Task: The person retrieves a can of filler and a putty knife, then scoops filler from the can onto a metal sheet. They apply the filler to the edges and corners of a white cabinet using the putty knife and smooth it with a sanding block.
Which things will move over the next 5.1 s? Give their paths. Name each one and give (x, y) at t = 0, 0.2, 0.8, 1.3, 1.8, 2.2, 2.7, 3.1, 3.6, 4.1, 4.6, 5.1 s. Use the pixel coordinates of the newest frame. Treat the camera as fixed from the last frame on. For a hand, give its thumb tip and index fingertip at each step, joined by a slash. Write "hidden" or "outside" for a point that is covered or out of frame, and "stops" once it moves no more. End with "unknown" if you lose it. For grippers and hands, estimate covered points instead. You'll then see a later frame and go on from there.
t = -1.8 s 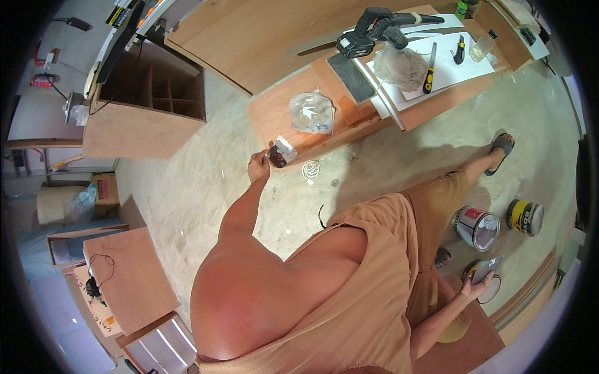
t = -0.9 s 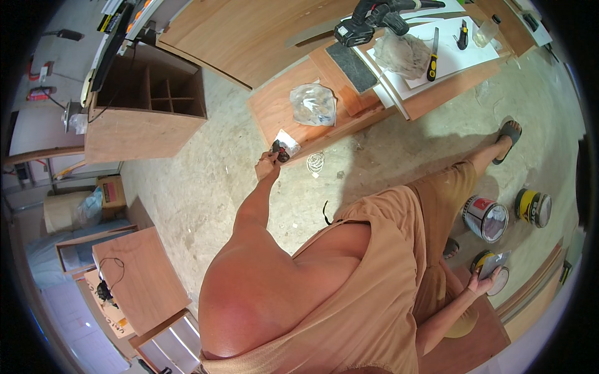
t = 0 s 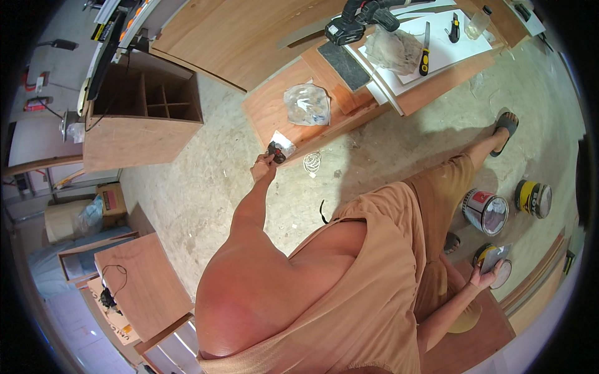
small putty knife with black grip: (271, 151) (271, 151) (269, 153) (356, 98) (466, 207) (519, 317) (518, 235) (515, 242) (512, 245) (516, 240) (517, 249) (516, 253)
rectangular metal sheet: (494, 258) (494, 257) (494, 257) (496, 247) (499, 263) (507, 262) (505, 252) (502, 254) (498, 251) (500, 256) stops
left hand: (273, 163)/(273, 156) (273, 162)/(273, 156) (269, 159)/(269, 155) (345, 99)/(361, 87) outside (512, 302)/(515, 318) (505, 230)/(514, 245) (505, 233)/(511, 249) (507, 237)/(508, 250) (507, 234)/(512, 246) (509, 241)/(511, 254) (510, 246)/(511, 258)
right hand: (501, 261)/(500, 254) (501, 261)/(500, 254) (501, 261)/(500, 254) (504, 252)/(504, 242) (507, 268)/(508, 259) (513, 267)/(514, 254) (514, 258)/(514, 247) (510, 257)/(511, 248) (508, 254)/(509, 245) (510, 260)/(511, 250) stops

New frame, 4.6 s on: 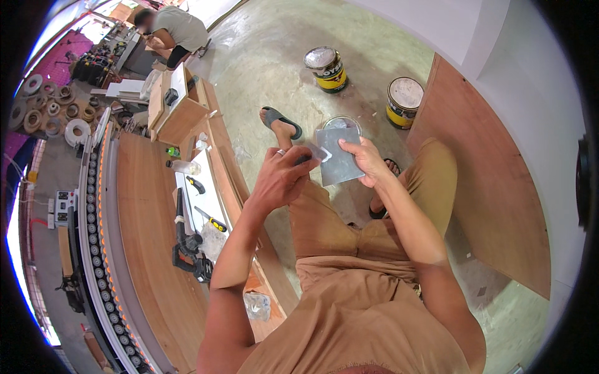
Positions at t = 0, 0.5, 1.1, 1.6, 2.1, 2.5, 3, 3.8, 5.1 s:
small putty knife with black grip: (312, 154) (315, 155) (313, 152) (320, 151) (306, 146) (313, 147) (321, 150) (315, 149) (382, 145)
rectangular metal sheet: (340, 156) (343, 156) (344, 152) (344, 154) (346, 147) (348, 149) (347, 149) (348, 148) (438, 140)
left hand: (304, 174)/(317, 164) (307, 171)/(321, 160) (305, 168)/(319, 157) (309, 166)/(326, 155) (303, 164)/(316, 150) (307, 164)/(324, 154) (313, 162)/(328, 155) (308, 163)/(322, 154) (374, 146)/(370, 139)
right hand: (340, 142)/(334, 140) (342, 140)/(336, 139) (345, 137)/(339, 135) (345, 138)/(338, 136) (350, 133)/(345, 129) (348, 133)/(343, 130) (348, 135)/(344, 132) (348, 134)/(344, 130) (442, 150)/(435, 130)

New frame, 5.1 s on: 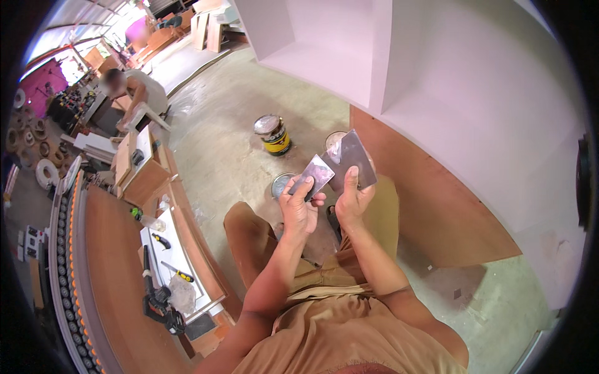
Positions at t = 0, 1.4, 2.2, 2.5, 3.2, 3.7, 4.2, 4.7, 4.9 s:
small putty knife with black grip: (314, 177) (424, 232) (499, 229) (540, 107) (540, 47) hidden hidden (504, 248) (478, 177)
rectangular metal sheet: (350, 162) (456, 260) (509, 254) (473, 241) (443, 243) (449, 244) (453, 243) (497, 238) (489, 236)
left hand: (307, 177)/(305, 175) (433, 223)/(428, 224) (484, 226)/(501, 235) (534, 112)/(539, 89) unknown
right hand: (353, 167)/(347, 156) (468, 257)/(467, 244) (519, 256)/(523, 241) (484, 235)/(480, 223) (450, 235)/(444, 231) (456, 237)/(450, 231) (461, 237)/(455, 230) (506, 237)/(504, 225) (501, 232)/(498, 221)

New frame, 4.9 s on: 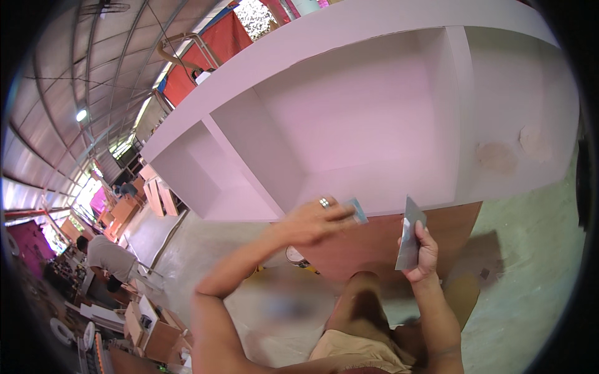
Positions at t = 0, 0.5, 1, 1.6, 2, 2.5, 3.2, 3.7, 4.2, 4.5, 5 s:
small putty knife with black grip: (353, 211) (262, 77) (297, 52) (377, 206) (360, 232) (387, 220) (379, 229) (383, 223) (264, 118) (249, 106) (263, 100)
rectangular metal sheet: (410, 235) (401, 236) (403, 237) (403, 243) (416, 237) (421, 230) (426, 242) (421, 229) (430, 255) stops
left hand: (339, 228)/(355, 214) (245, 90)/(275, 84) (275, 65)/(311, 64) (373, 201)/(370, 198) (358, 226)/(353, 222) (383, 221)/(385, 216) (371, 250)/(385, 241) (367, 243)/(387, 237) (283, 135)/(265, 120) (271, 105)/(245, 97) (288, 95)/(262, 87)
right hand: (419, 221)/(409, 217) (410, 226)/(405, 222) (412, 227)/(406, 222) (415, 228)/(405, 221) (431, 227)/(426, 213) (421, 233)/(424, 215) (438, 232)/(431, 223) (430, 219)/(428, 206) (435, 244)/(430, 240) (430, 247)/(426, 243) (431, 247)/(427, 243)

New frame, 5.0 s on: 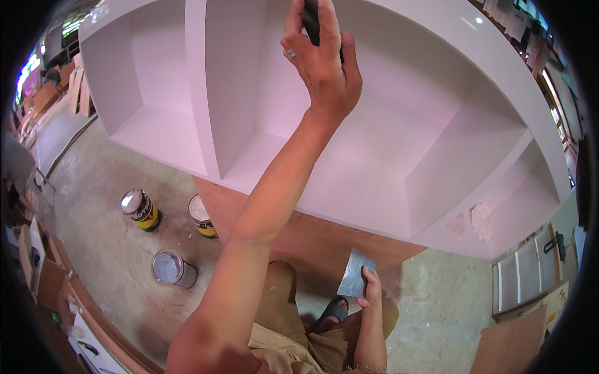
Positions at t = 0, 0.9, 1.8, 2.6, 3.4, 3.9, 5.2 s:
small putty knife with black grip: (312, 19) (369, 31) (377, 282) outside outside (438, 192) (379, 259)
rectangular metal sheet: (357, 274) (358, 274) (374, 249) (323, 260) (337, 268) (353, 273) (386, 282)
left hand: (346, 38)/(334, 2) (391, 59)/(395, 26) (348, 288)/(378, 284) outside outside/(368, 14) (401, 178)/(430, 196) (373, 259)/(375, 250)
right hand: (365, 267)/(360, 260) (367, 268)/(362, 261) (380, 255)/(372, 245) (335, 256)/(329, 250) (351, 262)/(345, 257) (366, 266)/(359, 261) (386, 280)/(395, 261)

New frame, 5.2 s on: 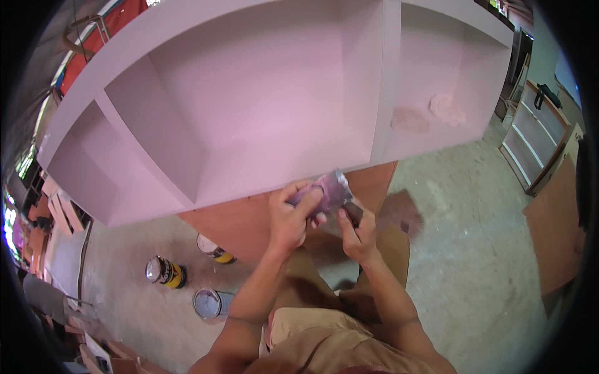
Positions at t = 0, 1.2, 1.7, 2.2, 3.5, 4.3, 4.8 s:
small putty knife with black grip: (325, 192) (378, 161) (358, 45) (353, 12) (337, 14) (420, 160) (372, 46)
rectangular metal sheet: (352, 209) (406, 172) (408, 177) (414, 177) (413, 176) (408, 178) (402, 182)
left hand: (316, 194)/(319, 186) (361, 182)/(392, 171) (355, 73)/(383, 49) (343, 36)/(381, 11) (335, 34)/(368, 9) (407, 187)/(419, 162) (375, 73)/(384, 51)
right hand: (348, 207)/(349, 187) (416, 163)/(407, 156) (421, 169)/(414, 164) (424, 168)/(418, 163) (424, 167)/(418, 163) (417, 169)/(405, 163) (413, 174)/(405, 170)

